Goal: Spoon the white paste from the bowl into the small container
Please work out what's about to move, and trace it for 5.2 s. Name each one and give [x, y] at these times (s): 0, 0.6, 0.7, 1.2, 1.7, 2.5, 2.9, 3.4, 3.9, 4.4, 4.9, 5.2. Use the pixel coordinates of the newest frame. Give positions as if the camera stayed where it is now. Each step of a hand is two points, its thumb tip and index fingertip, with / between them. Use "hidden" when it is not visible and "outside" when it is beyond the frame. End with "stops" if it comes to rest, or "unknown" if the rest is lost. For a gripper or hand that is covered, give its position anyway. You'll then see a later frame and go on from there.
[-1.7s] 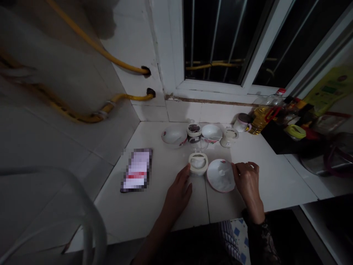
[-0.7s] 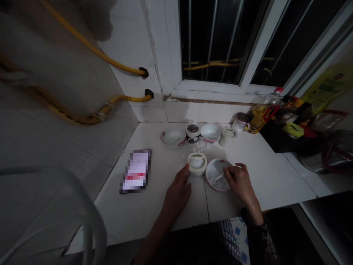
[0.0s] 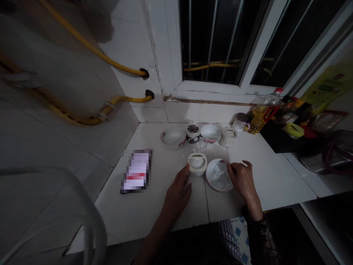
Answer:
white plastic spoon: [222, 173] [224, 171] [224, 170] [206, 162] [206, 161] [206, 158] [206, 159] [230, 173] [229, 175] [222, 178] [224, 176] [227, 172]
right hand: [228, 163]/[229, 174] [229, 162]/[229, 174] [232, 162]/[232, 174] [215, 159]/[213, 165] [214, 153]/[214, 164] [213, 150]/[215, 164] [213, 151]/[215, 164] [233, 164]/[237, 174] [233, 164]/[236, 173] [224, 169]/[229, 178] [230, 165]/[235, 178] [233, 162]/[239, 176]

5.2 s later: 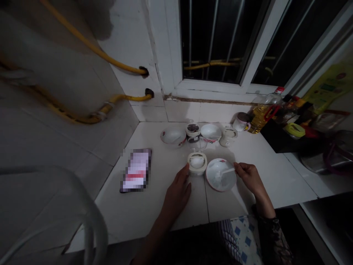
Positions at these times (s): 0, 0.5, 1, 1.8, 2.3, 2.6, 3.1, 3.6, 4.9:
white plastic spoon: [227, 172] [204, 163] [228, 174] [219, 176] [222, 171] [220, 169] [224, 170] [204, 164] [226, 175]
right hand: [234, 162]/[240, 176] [212, 162]/[212, 169] [233, 164]/[237, 174] [224, 165]/[230, 177] [226, 161]/[228, 172] [224, 162]/[225, 174] [233, 163]/[232, 175] [211, 163]/[210, 169] [231, 165]/[236, 175]

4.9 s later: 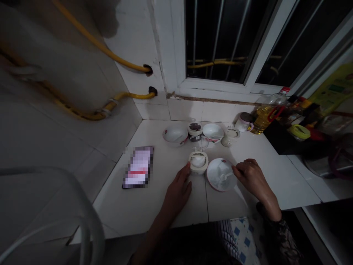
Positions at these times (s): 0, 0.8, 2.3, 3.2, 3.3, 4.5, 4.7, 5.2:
white plastic spoon: [227, 175] [224, 175] [216, 158] [218, 173] [219, 177] [227, 177] [229, 175] [224, 160]
right hand: [232, 166]/[237, 176] [232, 165]/[239, 179] [227, 156]/[225, 165] [221, 169]/[223, 174] [222, 171]/[225, 175] [234, 167]/[240, 181] [237, 166]/[242, 180] [237, 155]/[236, 168]

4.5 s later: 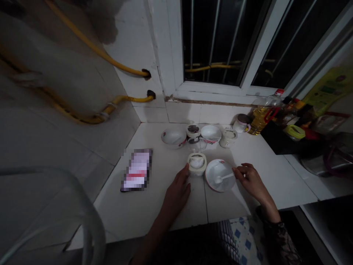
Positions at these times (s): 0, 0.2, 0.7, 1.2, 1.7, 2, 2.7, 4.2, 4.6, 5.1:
white plastic spoon: [226, 177] [227, 175] [222, 160] [208, 161] [207, 161] [227, 165] [228, 174] [225, 209] [215, 229] [220, 229]
white bowl with paste: [220, 176] [220, 176] [220, 176] [220, 176] [220, 176] [220, 176] [224, 177] [227, 211] [224, 227] [217, 217]
left hand: [187, 185]/[187, 164] [187, 185]/[188, 164] [187, 185]/[187, 164] [186, 185]/[187, 164] [187, 185]/[188, 165] [191, 192]/[194, 180] [215, 183]/[210, 174] [211, 216]/[206, 178] [206, 227]/[204, 183] [200, 220]/[197, 178]
right hand: [232, 168]/[238, 181] [235, 166]/[240, 180] [234, 156]/[234, 169] [218, 156]/[218, 166] [216, 155]/[221, 168] [238, 162]/[237, 174] [237, 171]/[233, 177] [237, 219]/[229, 215] [232, 243]/[221, 237] [234, 244]/[222, 237]

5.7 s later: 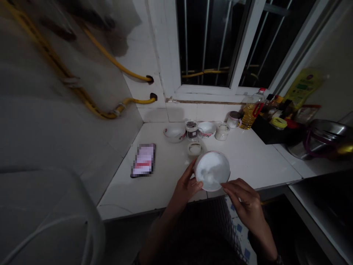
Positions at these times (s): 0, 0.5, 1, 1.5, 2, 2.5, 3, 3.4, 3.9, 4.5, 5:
white plastic spoon: [216, 182] [224, 164] [220, 171] [218, 172] [222, 168] [224, 166] [225, 173] [220, 178] [220, 176] [218, 178] [215, 178]
left hand: [202, 181]/[195, 159] [205, 181]/[197, 160] [205, 180]/[195, 160] [205, 179]/[194, 158] [207, 181]/[198, 160] [207, 183]/[198, 161] [207, 184]/[199, 163] [207, 185]/[199, 164] [204, 184]/[196, 165] [202, 185]/[195, 165] [200, 184]/[193, 166]
right hand: [226, 189]/[217, 185] [236, 174]/[227, 168] [233, 186]/[225, 179] [230, 185]/[222, 178] [234, 178]/[224, 173] [235, 180]/[226, 173] [239, 178]/[231, 175] [229, 176]/[225, 179] [231, 175]/[226, 178] [229, 179]/[222, 180] [225, 174]/[222, 177]

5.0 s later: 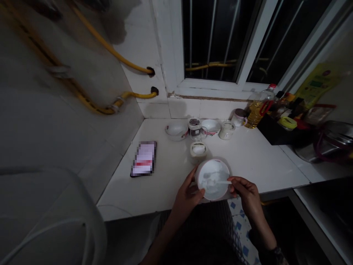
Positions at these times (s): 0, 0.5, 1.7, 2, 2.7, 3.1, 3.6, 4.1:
white plastic spoon: [221, 183] [220, 163] [217, 165] [212, 179] [212, 183] [213, 180] [217, 158] [207, 147]
white bowl with paste: [213, 179] [207, 181] [205, 177] [208, 177] [205, 173] [204, 175] [202, 178] [200, 179]
left hand: [204, 189]/[196, 168] [195, 188]/[191, 171] [194, 187]/[188, 167] [199, 188]/[191, 165] [198, 187]/[188, 164] [194, 187]/[186, 167] [191, 186]/[185, 169] [189, 187]/[184, 170]
right hand: [232, 180]/[228, 181] [231, 161]/[228, 163] [230, 168]/[222, 167] [229, 181]/[216, 180] [222, 182]/[217, 186] [224, 178]/[220, 180] [227, 157]/[223, 158] [218, 152]/[212, 150]

